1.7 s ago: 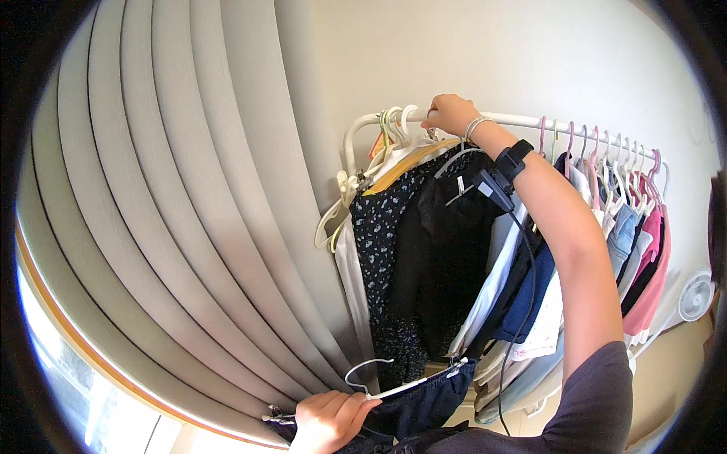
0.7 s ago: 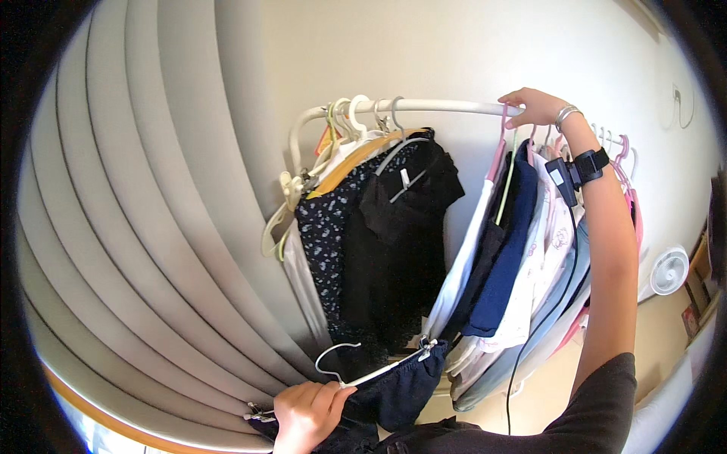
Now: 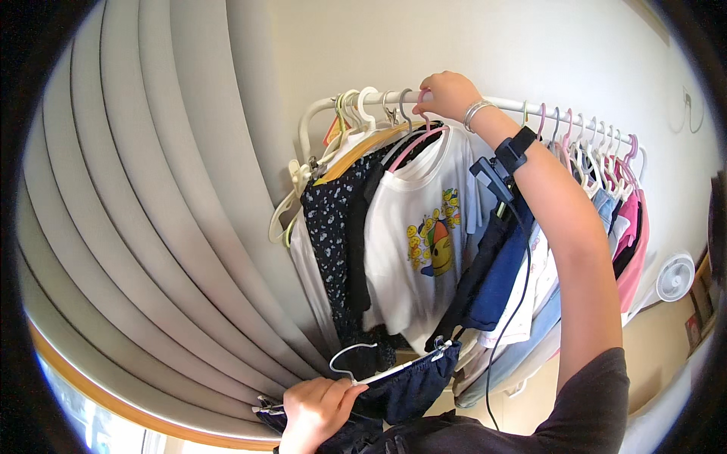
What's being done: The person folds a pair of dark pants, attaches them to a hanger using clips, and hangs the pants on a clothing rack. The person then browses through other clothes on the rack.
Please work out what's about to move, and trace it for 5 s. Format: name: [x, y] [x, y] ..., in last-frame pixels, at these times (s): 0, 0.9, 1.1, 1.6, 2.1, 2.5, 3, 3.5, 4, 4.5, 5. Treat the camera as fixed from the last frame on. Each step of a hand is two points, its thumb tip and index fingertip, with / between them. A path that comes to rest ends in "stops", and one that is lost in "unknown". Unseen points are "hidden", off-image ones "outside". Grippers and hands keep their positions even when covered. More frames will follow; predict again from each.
dark pants on metal clip hanger: [386, 400] [388, 402] [386, 406] [385, 409] [381, 401] [382, 404] [378, 409] [372, 400] [397, 409] [482, 387] [519, 376]
white cartoon-print T-shirt: [418, 238] [369, 242] stops
black shorts on green hanger: [483, 261] [481, 242] [457, 247] [429, 243] [390, 257] stops
navy collared shirt: [500, 272] [500, 272] [500, 272] [500, 272] [505, 239] [456, 235] [415, 245] stops
cream printed pajama shirt: [525, 289] [525, 289] [525, 289] [525, 289] [525, 289] [525, 289] [525, 289] [514, 252] [467, 250] [531, 245] [496, 255]
cream printed pajama pants: [545, 278] [545, 278] [545, 278] [545, 278] [545, 278] [545, 278] [545, 278] [545, 278] [545, 278] [545, 278] [602, 228]
left hand: [361, 387]/[346, 387] [363, 386]/[347, 388] [362, 389]/[346, 392] [361, 394]/[345, 394] [353, 385]/[338, 385] [357, 386]/[342, 387] [349, 390]/[335, 392] [347, 385]/[336, 383] [372, 394]/[359, 396] [456, 378]/[445, 385] [491, 374]/[483, 383]
right hand: [416, 114]/[423, 94] [495, 113]/[504, 99] [458, 111]/[473, 95] [442, 109]/[455, 90] [536, 119]/[532, 100] [463, 111]/[467, 93] [478, 96]/[475, 78] [554, 124]/[552, 103] [470, 110]/[473, 92] [493, 104]/[487, 86] [550, 120]/[545, 111]

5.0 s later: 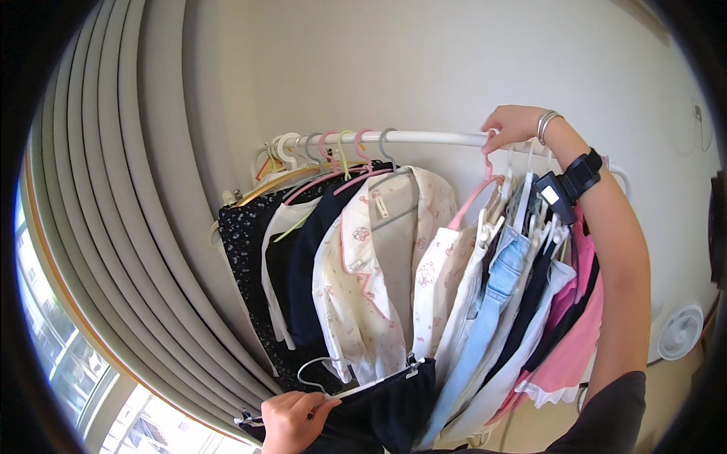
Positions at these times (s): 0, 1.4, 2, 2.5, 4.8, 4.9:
dark pants on metal clip hanger: [369, 418] [377, 423] [370, 431] [377, 423] [357, 441] [356, 441]
cream printed pajama pants: [441, 278] [346, 285] stops
beige trousers: [463, 295] [448, 301] [413, 288] [365, 304] stops
light blue jeans: [491, 301] [491, 301] [491, 301] [484, 297] [391, 293] [391, 293]
off-white jeans: [505, 318] [505, 318] [505, 318] [505, 318] [459, 290] [458, 290]
left hand: [337, 401]/[321, 404] [357, 406]/[343, 406] [348, 414]/[334, 414] [354, 401]/[341, 402] [307, 427]/[281, 431] [307, 426]/[280, 430]
right hand: [482, 151]/[487, 142] [494, 155]/[507, 139] [422, 150]/[435, 125] [531, 158]/[532, 133] [474, 150]/[488, 128] [473, 150]/[489, 129]

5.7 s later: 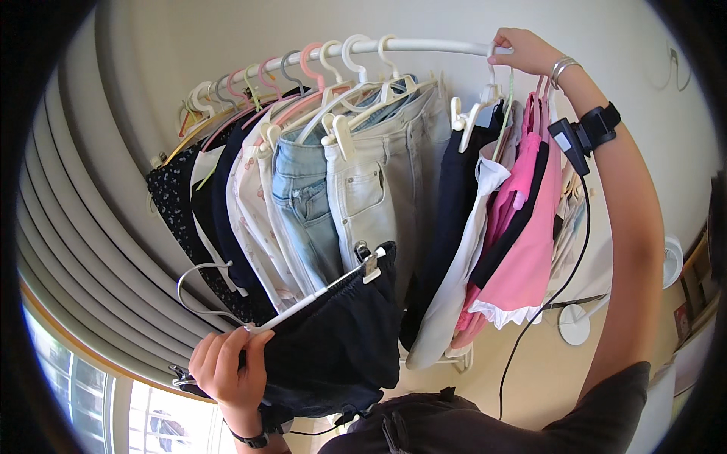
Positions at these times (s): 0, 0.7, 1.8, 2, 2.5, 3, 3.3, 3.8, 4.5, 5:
dark pants on metal clip hanger: [324, 352] [298, 372] [304, 273] [346, 232] [405, 219] [393, 218] [382, 205] [285, 350] [342, 329] [416, 210]
off-white jeans: [381, 193] [381, 193] [451, 233] [463, 227] [470, 216] [460, 216] [463, 215] [431, 216] [410, 173] [410, 173]
dark skirt on white clip hanger: [451, 221] [406, 228] [467, 241] [477, 226] [482, 226] [467, 226] [465, 228] [462, 226] [442, 215] [499, 203]
left hand: [261, 328]/[244, 335] [228, 372]/[214, 383] [253, 182]/[234, 191] [332, 94]/[312, 102] [397, 103]/[397, 99] [366, 103]/[367, 101] [326, 119]/[338, 97] [149, 401]/[136, 377] [229, 285]/[237, 250] [380, 77]/[382, 73]
right hand: [486, 60]/[496, 43] [379, 52]/[396, 38] [488, 74]/[466, 41] [474, 75]/[467, 47] [469, 69]/[462, 46] [473, 69]/[460, 45] [472, 71]/[464, 44] [429, 63]/[422, 37] [474, 106]/[446, 38] [511, 143]/[478, 57]

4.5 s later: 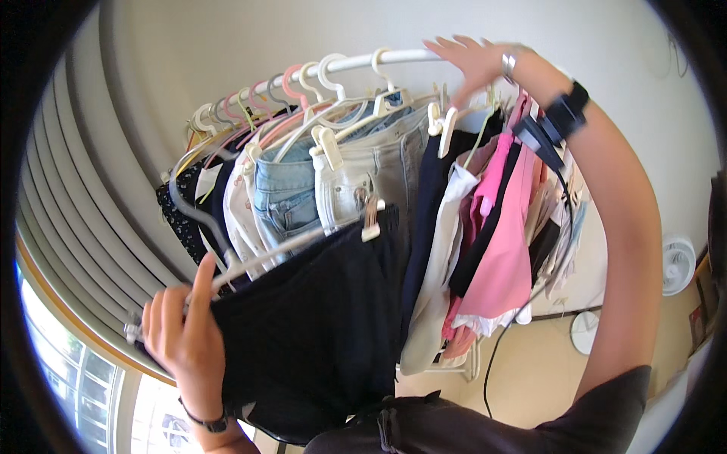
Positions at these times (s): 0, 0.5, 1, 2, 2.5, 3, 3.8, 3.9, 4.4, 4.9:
dark pants on metal clip hanger: [307, 335] [381, 223] [415, 226] [411, 226] [411, 219] [410, 216] [398, 218] stops
off-white jeans: [363, 187] [363, 187] [363, 187] [330, 228] [329, 226] [318, 234] stops
dark skirt on white clip hanger: [426, 227] [482, 213] [471, 234] [433, 225] [433, 225] [433, 225] [453, 218] [450, 219] [437, 227] [438, 224]
left hand: [199, 286]/[202, 258] [345, 93]/[348, 89] [336, 119]/[343, 97] [322, 157]/[306, 151] [316, 171]/[296, 149] [363, 142]/[350, 114] [287, 141]/[273, 122] [288, 146]/[281, 135] [287, 134]/[287, 123] [267, 130]/[259, 118]
right hand: [455, 112]/[424, 45] [493, 148]/[455, 60] [468, 98]/[457, 49] [410, 81]/[378, 47] [415, 68]/[417, 62] [410, 63]/[426, 57] [496, 62]/[495, 51] [490, 60]/[493, 52] [465, 65]/[467, 48] [466, 69]/[453, 51]

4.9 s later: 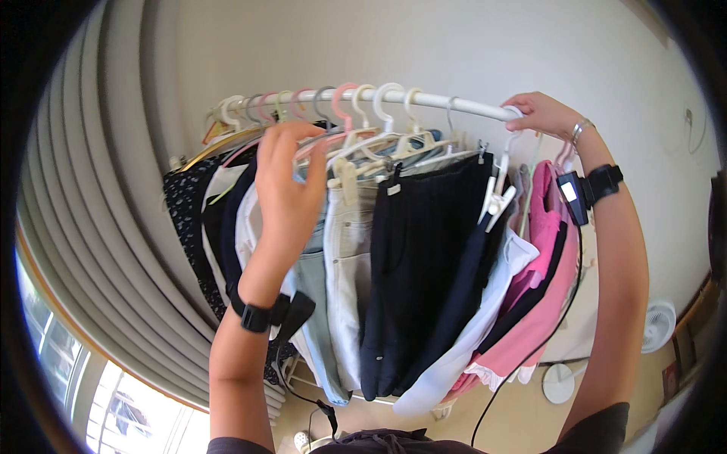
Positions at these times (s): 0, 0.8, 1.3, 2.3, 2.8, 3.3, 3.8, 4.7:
off-white jeans: [346, 267] [346, 267] [338, 292] [366, 264] stops
dark skirt on white clip hanger: [468, 278] [447, 257] [442, 254] [443, 234] [425, 230] [438, 225] [429, 230] [429, 230]
white shorts on green hanger: [483, 312] [483, 312] [483, 312] [460, 315] [447, 297] [457, 295] [457, 295] [423, 320]
hot pink top: [536, 244] [536, 244] [536, 244] [536, 244] [536, 244] [519, 275] [527, 241] [492, 258]
black top on pink hanger: [532, 295] [532, 295] [532, 295] [532, 295] [532, 295] [532, 295] [532, 295] [499, 259]
light pink top with white trim: [536, 318] [536, 318] [536, 318] [536, 318] [536, 318] [536, 318] [536, 318] [508, 289]
left hand: [323, 149]/[318, 133] [442, 186]/[425, 176] [381, 183]/[380, 159] [482, 281]/[479, 240] [427, 182]/[421, 170] [427, 201]/[422, 185] [510, 262]/[521, 230] [440, 230]/[447, 216]
right hand: [511, 132]/[500, 111] [487, 121]/[505, 122] [452, 107]/[468, 111] [527, 128]/[523, 113] [493, 118]/[491, 100] [568, 138]/[561, 115] [547, 134]/[543, 111] [563, 146]/[568, 121]

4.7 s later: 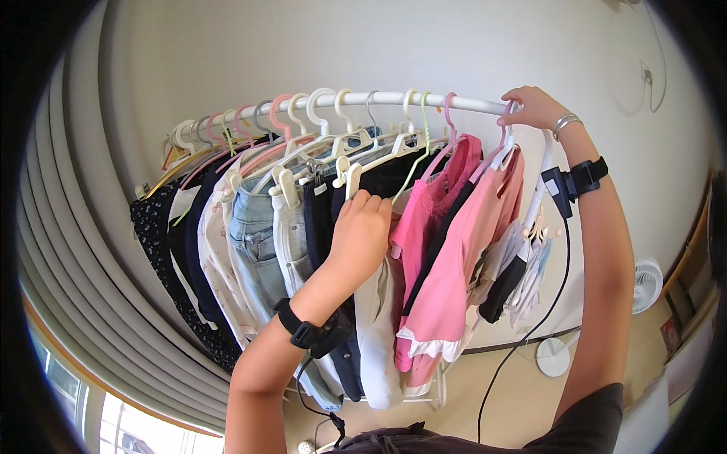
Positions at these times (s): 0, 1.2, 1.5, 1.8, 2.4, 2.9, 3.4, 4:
dark skirt on white clip hanger: [369, 187] [367, 236] [370, 234] [376, 236] [394, 204] stops
white shorts on green hanger: [378, 306] [387, 281] [397, 285] [414, 287] [414, 287] [414, 287] [414, 287] [361, 292]
hot pink top: [423, 221] [423, 221] [423, 221] [441, 234] [440, 227] [444, 206] [429, 222] [415, 238]
black top on pink hanger: [437, 238] [464, 245] [464, 245] [464, 245] [464, 245] [464, 245] [464, 245] [435, 236]
light pink top with white trim: [457, 267] [478, 284] [478, 284] [478, 284] [476, 275] [468, 256] [479, 284] [453, 304]
left hand: [382, 220]/[387, 206] [363, 181]/[354, 166] [361, 181]/[353, 175] [360, 177]/[354, 161] [338, 127]/[331, 115] [436, 216]/[435, 199] [429, 232]/[442, 185] [371, 241]/[381, 225]
right hand: [500, 123]/[505, 99] [426, 111]/[427, 89] [435, 114]/[436, 101] [444, 106]/[438, 90] [512, 105]/[507, 94] [502, 120]/[508, 102] [488, 161]/[503, 114] [436, 263]/[424, 225]

